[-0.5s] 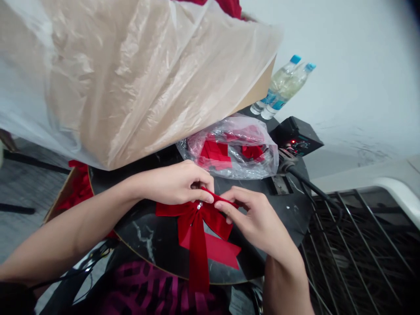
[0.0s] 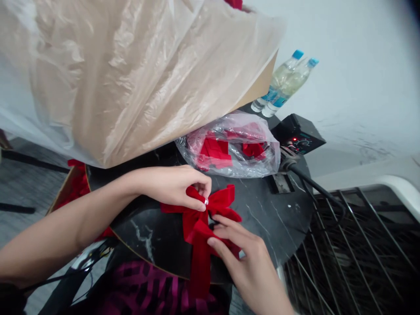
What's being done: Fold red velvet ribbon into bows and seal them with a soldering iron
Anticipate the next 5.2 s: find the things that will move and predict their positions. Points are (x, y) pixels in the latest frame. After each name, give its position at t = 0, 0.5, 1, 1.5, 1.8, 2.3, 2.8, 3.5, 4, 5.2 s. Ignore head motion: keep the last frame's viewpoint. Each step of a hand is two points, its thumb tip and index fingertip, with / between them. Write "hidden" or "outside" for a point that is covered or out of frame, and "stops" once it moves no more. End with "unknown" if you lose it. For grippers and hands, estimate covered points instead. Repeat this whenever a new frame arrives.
red velvet bow: (206, 207) (216, 198) (220, 190) (222, 181) (223, 171) (225, 168) (224, 164) (224, 165) (225, 163) (227, 173)
short red velvet strip: (205, 232) (249, 210) (257, 200) (255, 178) (280, 169) (228, 167) (227, 166) (228, 167) (227, 165) (232, 171)
left hand: (206, 210)/(204, 203) (220, 206)/(215, 192) (224, 182)/(226, 182) (224, 171)/(222, 165) (225, 163)/(217, 159) (229, 170)/(226, 168) (230, 163)/(217, 164) (227, 167)/(222, 162) (225, 165)/(222, 158) (226, 173)/(222, 167)
right hand: (212, 238)/(207, 240) (250, 221)/(246, 222) (257, 204)/(255, 208) (258, 185)/(255, 186) (273, 182)/(271, 185) (229, 176)/(227, 184) (229, 174)/(227, 176) (228, 170)/(226, 174) (229, 173)/(228, 174) (235, 179)/(233, 179)

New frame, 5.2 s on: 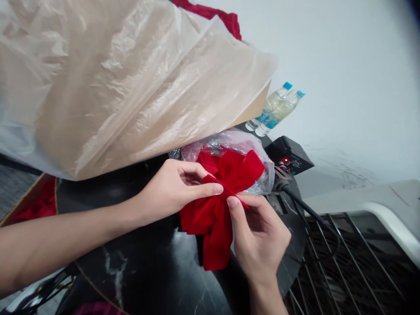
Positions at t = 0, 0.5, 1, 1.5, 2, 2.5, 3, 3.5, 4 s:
red velvet bow: (222, 192) (222, 191) (220, 190) (222, 192) (221, 196) (221, 196) (224, 191) (238, 192) (218, 261)
short red velvet strip: (227, 192) (225, 188) (223, 189) (225, 191) (224, 196) (223, 195) (224, 192) (233, 197) (220, 246)
left hand: (221, 194)/(217, 187) (219, 194)/(220, 185) (220, 193)/(217, 186) (222, 193)/(215, 182) (222, 196)/(211, 180) (223, 200)/(211, 188) (219, 204)/(219, 187) (225, 197)/(227, 185) (227, 240)/(216, 245)
right hand: (230, 200)/(229, 201) (228, 199)/(228, 197) (226, 195)/(227, 199) (229, 195)/(231, 201) (229, 200)/(231, 205) (228, 201)/(230, 204) (225, 197)/(226, 200) (234, 207)/(235, 207) (249, 288)/(245, 289)

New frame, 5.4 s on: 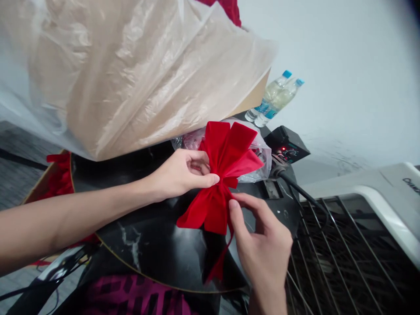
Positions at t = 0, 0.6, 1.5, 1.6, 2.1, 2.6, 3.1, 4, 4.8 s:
red velvet bow: (220, 182) (221, 190) (221, 197) (221, 199) (221, 203) (219, 199) (218, 203) (214, 210) (220, 197)
short red velvet strip: (224, 187) (226, 193) (225, 204) (223, 205) (221, 209) (225, 209) (222, 210) hidden hidden
left hand: (221, 186)/(215, 174) (225, 196)/(221, 183) (230, 200)/(224, 188) (228, 201)/(225, 182) (227, 203)/(218, 185) (224, 195)/(214, 181) (226, 201)/(213, 185) (225, 220)/(220, 189) (225, 200)/(222, 181)
right hand: (233, 205)/(233, 197) (233, 198)/(232, 197) (228, 202)/(223, 205) (225, 204)/(223, 206) (221, 208)/(219, 214) (240, 220)/(236, 209) (235, 213)/(225, 206) (224, 206)/(220, 202) (222, 200)/(219, 205)

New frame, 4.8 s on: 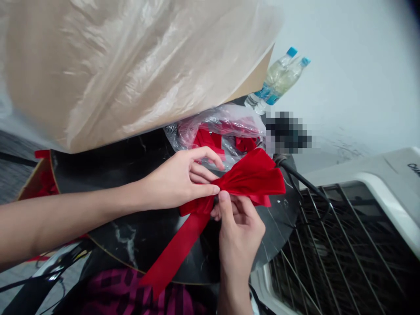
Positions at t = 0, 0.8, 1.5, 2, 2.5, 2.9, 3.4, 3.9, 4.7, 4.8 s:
left hand: (224, 193)/(221, 171) (225, 196)/(225, 192) (222, 192)/(216, 192) (223, 195)/(213, 191) (221, 194)/(213, 191) (222, 196)/(213, 190) (224, 191)/(217, 176) (225, 195)/(215, 184) (219, 196)/(222, 186) (220, 192)/(221, 184)
right hand: (221, 192)/(218, 198) (233, 194)/(226, 207) (224, 198)/(220, 203) (223, 202)/(221, 204) (220, 203)/(219, 202) (231, 189)/(229, 197) (225, 189)/(223, 193) (223, 190)/(220, 190) (230, 194)/(225, 193) (246, 204)/(239, 203)

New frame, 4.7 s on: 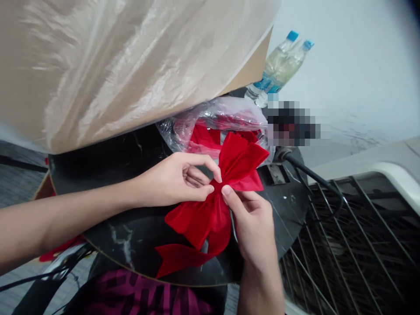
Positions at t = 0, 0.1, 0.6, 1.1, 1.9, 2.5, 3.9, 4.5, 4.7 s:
black soldering iron: (299, 165) (299, 165) (299, 165) (309, 165) (302, 166) (266, 166) (261, 168) stops
left hand: (215, 193)/(218, 183) (216, 190)/(217, 181) (220, 184)/(217, 178) (220, 188)/(217, 180) (215, 188)/(212, 182) stops
right hand: (227, 191)/(222, 191) (245, 201)/(239, 201) (290, 176)/(303, 171) (300, 161)/(305, 158) (316, 153)/(314, 158) (280, 148)/(278, 156) (260, 153)/(262, 162) (256, 154)/(256, 164) (257, 154)/(257, 166)

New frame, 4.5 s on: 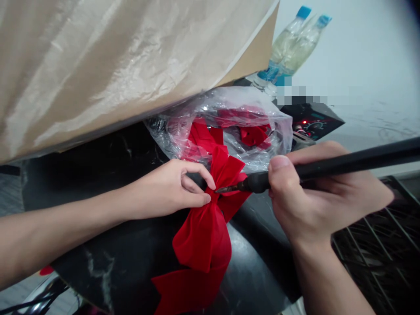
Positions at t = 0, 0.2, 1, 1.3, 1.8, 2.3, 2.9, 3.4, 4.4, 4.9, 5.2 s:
black soldering iron: (281, 177) (279, 178) (280, 178) (285, 179) (282, 186) (281, 188) (279, 187) (276, 187) (275, 188) (323, 182) hidden
right hand: (270, 155)/(271, 169) (272, 155)/(272, 172) (270, 157)/(275, 170) (288, 153)/(286, 166) (286, 161)/(286, 175) (289, 157)/(284, 177) (270, 166)/(278, 179) (267, 165)/(273, 181) (265, 165)/(269, 182) (356, 151)/(348, 165) unknown

